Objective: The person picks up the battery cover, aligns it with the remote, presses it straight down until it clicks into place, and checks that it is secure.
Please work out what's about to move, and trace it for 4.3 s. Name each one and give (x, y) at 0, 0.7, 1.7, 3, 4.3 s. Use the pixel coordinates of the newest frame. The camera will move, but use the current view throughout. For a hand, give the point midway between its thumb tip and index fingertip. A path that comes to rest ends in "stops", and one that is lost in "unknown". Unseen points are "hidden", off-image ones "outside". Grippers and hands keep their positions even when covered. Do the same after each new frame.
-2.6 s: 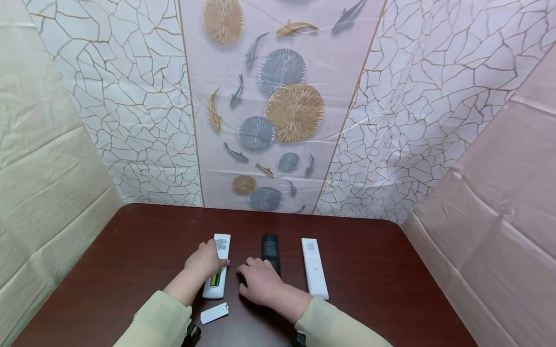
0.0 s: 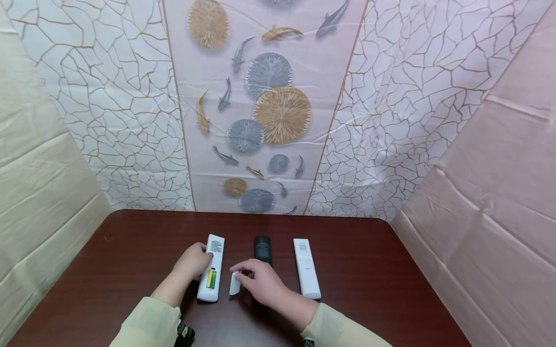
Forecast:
white remote control: (212, 267) (216, 263) (225, 261) (229, 261) (231, 258)
white battery cover: (235, 283) (240, 274) (234, 273) stops
left hand: (215, 252) (218, 245) (228, 242) (231, 241) (233, 238)
right hand: (239, 271) (246, 261) (241, 258) (236, 261) (245, 247)

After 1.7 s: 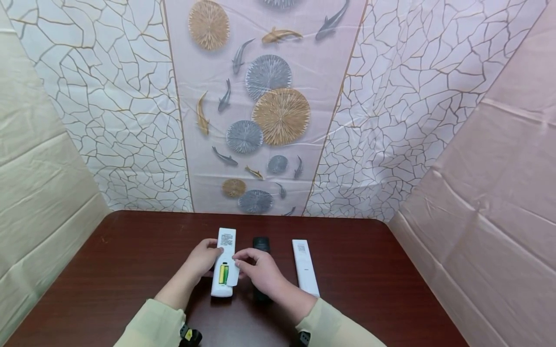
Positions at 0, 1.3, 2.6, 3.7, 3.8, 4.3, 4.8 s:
right hand: (240, 259) (235, 262) (244, 248) (245, 249) (245, 249) (251, 257) (265, 264)

